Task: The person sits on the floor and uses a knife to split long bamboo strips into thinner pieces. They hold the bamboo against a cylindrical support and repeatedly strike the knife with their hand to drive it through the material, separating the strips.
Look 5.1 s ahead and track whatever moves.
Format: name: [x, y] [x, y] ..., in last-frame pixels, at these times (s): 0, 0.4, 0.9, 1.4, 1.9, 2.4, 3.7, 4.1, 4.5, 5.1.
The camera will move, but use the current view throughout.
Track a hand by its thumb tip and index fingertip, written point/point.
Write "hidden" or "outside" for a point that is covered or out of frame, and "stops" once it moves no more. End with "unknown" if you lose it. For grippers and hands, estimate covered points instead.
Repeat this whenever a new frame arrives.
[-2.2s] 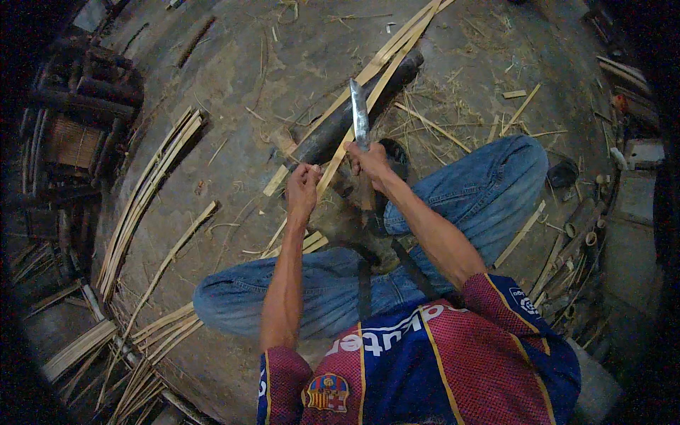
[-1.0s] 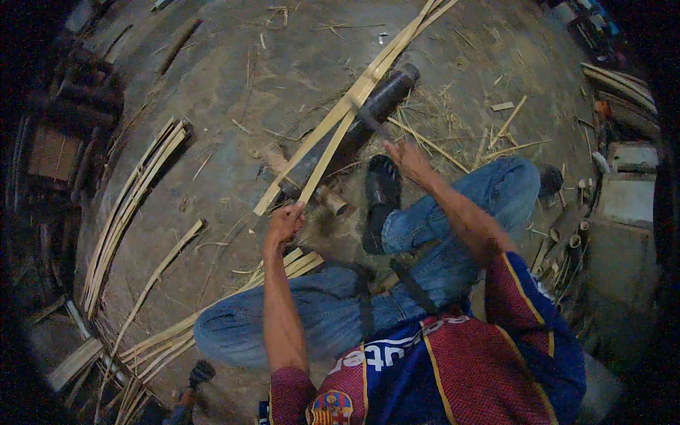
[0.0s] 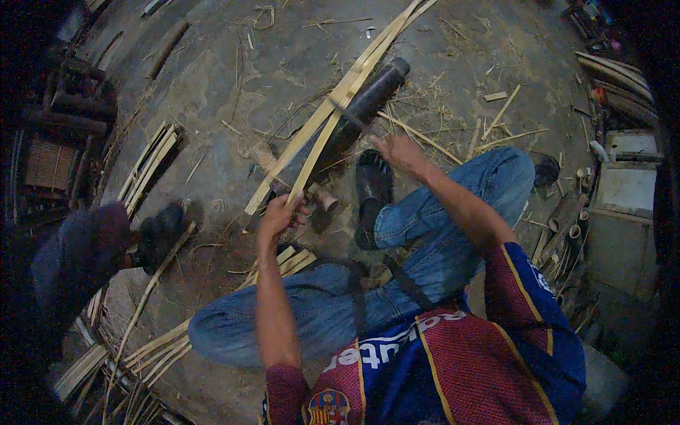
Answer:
steel knife with wooden handle: [361, 125] [343, 160] [371, 115] [367, 123] [366, 123] [349, 140] [380, 105] [353, 118] [331, 154] [325, 153]
long pale bamboo strip: [304, 176] [292, 186] [291, 195] [302, 182] [290, 192] [301, 180] [287, 198] [296, 183] [290, 178] [290, 170]
left hand: [297, 199]/[298, 212] [279, 214]/[275, 233] [278, 237]/[273, 249] [293, 197]/[289, 218] [280, 207]/[278, 229] [295, 193]/[295, 210] [269, 226]/[267, 238] [288, 197]/[290, 203] [285, 191]/[288, 205] [285, 184]/[286, 194]
right hand: [371, 143]/[389, 154] [368, 152]/[381, 156] [385, 126]/[401, 136] [367, 158]/[379, 160] [371, 149]/[385, 153] [368, 156]/[388, 160] [393, 116]/[411, 121] [365, 136]/[379, 138] [350, 169]/[365, 165] [344, 169]/[358, 163]

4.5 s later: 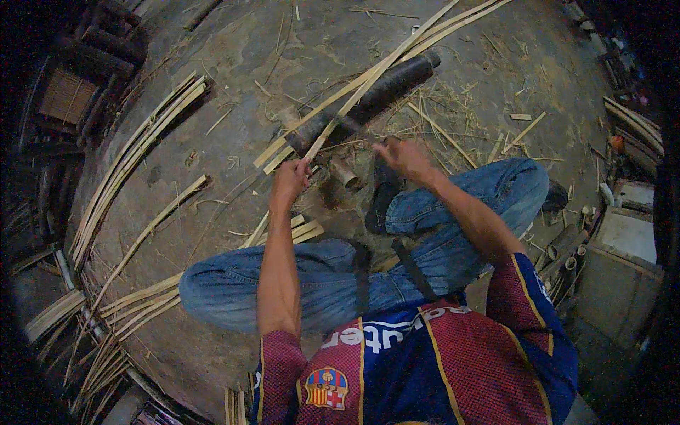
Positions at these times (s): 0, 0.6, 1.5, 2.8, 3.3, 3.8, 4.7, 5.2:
steel knife with wooden handle: [361, 132] [356, 130] [345, 146] [351, 140] [371, 119] [416, 94] [388, 110] [371, 128]
long pale bamboo strip: [316, 147] [319, 138] [310, 150] [312, 150] [308, 154] [302, 159] [316, 146] [312, 147]
left hand: [308, 158]/[308, 173] [310, 151]/[309, 162] [302, 162]/[300, 180] [302, 157]/[296, 179] [293, 164]/[284, 188] [278, 182]/[272, 202] [306, 158]/[307, 163] [298, 166]/[301, 173]
right hand: [377, 150]/[391, 151] [372, 149]/[385, 147] [371, 150]/[386, 146] [367, 159]/[381, 160] [381, 143]/[396, 147] [414, 116]/[425, 131] [391, 138]/[403, 144] [391, 139]/[405, 145]

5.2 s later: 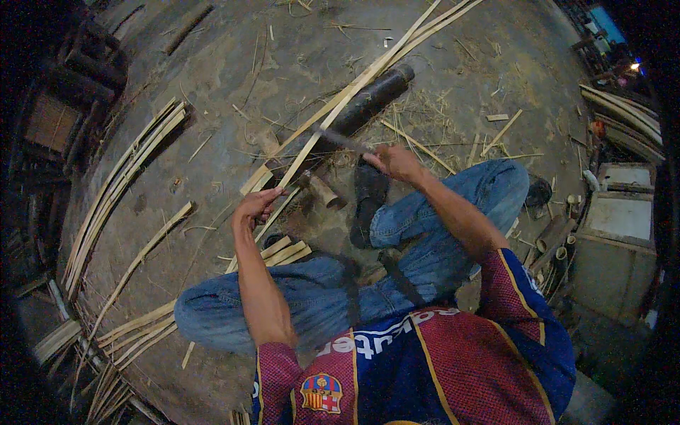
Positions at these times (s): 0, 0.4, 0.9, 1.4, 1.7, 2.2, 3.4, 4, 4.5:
steel knife with wooden handle: [351, 145] [372, 120] [405, 104] [371, 119] [351, 143] [359, 136] [344, 143] [363, 131] [349, 143]
long pale bamboo strip: [293, 168] [296, 168] [293, 172] [309, 165] [307, 162] [301, 166] [290, 165] [285, 165] [282, 170]
left hand: [281, 188]/[285, 195] [281, 190]/[285, 197] [277, 193]/[281, 200] [307, 177]/[305, 191] [303, 173]/[298, 183] [299, 177]/[294, 189] [279, 176]/[273, 195] [274, 177]/[265, 200] [271, 180]/[262, 203]
right hand: [370, 154]/[385, 159] [377, 146]/[388, 150] [396, 126]/[406, 136] [378, 139]/[391, 149] [364, 157]/[377, 159] [376, 147]/[387, 145] [360, 159]/[367, 156] [369, 145]/[374, 160] [362, 153]/[366, 167]

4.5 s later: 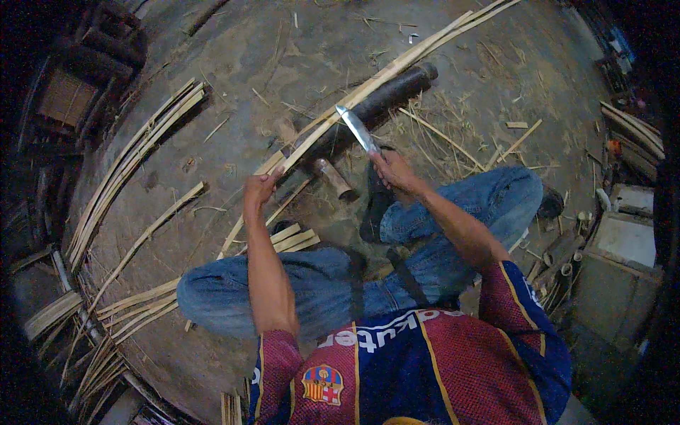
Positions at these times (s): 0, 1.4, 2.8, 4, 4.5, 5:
steel knife with wooden handle: [362, 136] [371, 124] [363, 132] [352, 142] [352, 137] [380, 105]
left hand: [281, 169]/[271, 190] [282, 172]/[277, 189] [280, 182]/[276, 195] [285, 170]/[280, 180] [287, 174]/[281, 187] [279, 163]/[276, 169]
right hand: [376, 147]/[379, 161] [379, 138]/[382, 155] [371, 149]/[376, 164] [368, 152]/[376, 166] [363, 154]/[370, 167] [381, 127]/[379, 142]

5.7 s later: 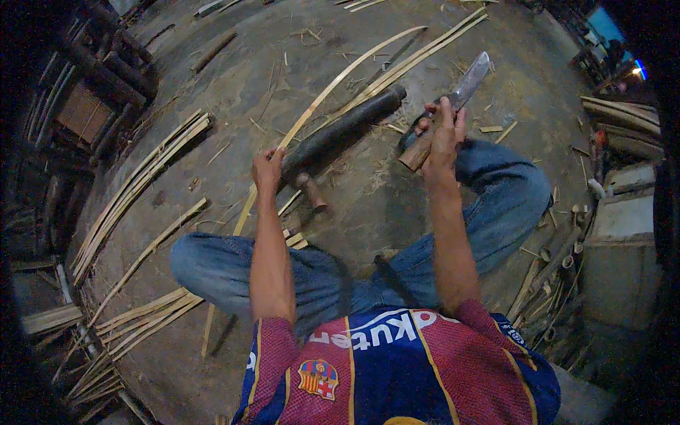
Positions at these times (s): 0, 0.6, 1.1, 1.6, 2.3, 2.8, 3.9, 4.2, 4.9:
steel knife with wooden handle: [453, 103] [364, 158] [363, 135] [349, 135] [361, 130] [312, 193] [340, 184] [358, 151] [344, 174]
long pale bamboo strip: [286, 141] [196, 77] [285, 185] [283, 179] [289, 179] [295, 172] [295, 175] [295, 187] [297, 187]
dark cylindrical support log: [342, 131] [342, 131] [342, 131] [342, 131] [342, 131] [342, 131] [346, 141] [353, 141] [353, 141]
left hand: [282, 150]/[275, 152] [185, 95]/[179, 96] [254, 216]/[254, 224] [269, 197]/[272, 205] [270, 205]/[264, 221] [263, 214]/[260, 230] [271, 203]/[273, 212] [279, 203]/[281, 213] [274, 214]/[275, 225]
right hand: [442, 100]/[442, 104] [360, 158]/[368, 163] [368, 152]/[376, 158] [354, 148]/[366, 151] [360, 157]/[373, 166] [329, 196]/[342, 192] [345, 150]/[351, 163] [361, 166]/[370, 175] [361, 181]/[377, 189]

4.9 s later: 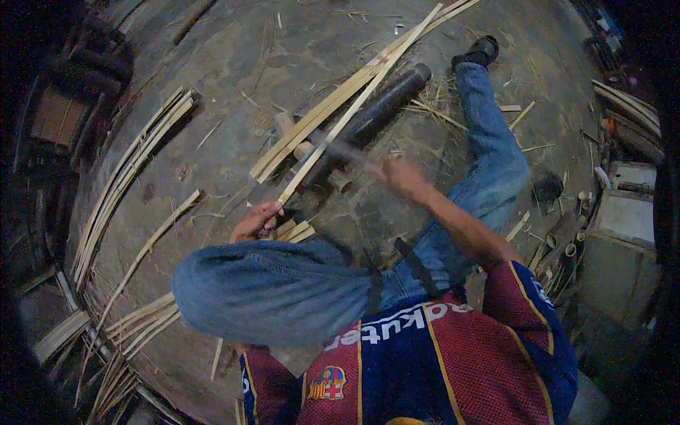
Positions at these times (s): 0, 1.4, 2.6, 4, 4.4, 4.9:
steel knife with wooden handle: [354, 156] [349, 152] [365, 150] [389, 109] [330, 186] [371, 136]
long pale bamboo strip: [302, 173] [312, 184] [313, 172] [317, 181] [325, 169] [321, 175]
left hand: [278, 206]/[279, 217] [286, 214]/[286, 228] [277, 220]/[278, 227] [289, 221]/[287, 214] [288, 213]/[288, 206] [274, 220]/[276, 218]
right hand: [375, 165]/[390, 172] [367, 171]/[384, 174] [392, 153]/[408, 162] [393, 129]/[404, 138] [355, 198]/[368, 193] [394, 148]/[405, 150]

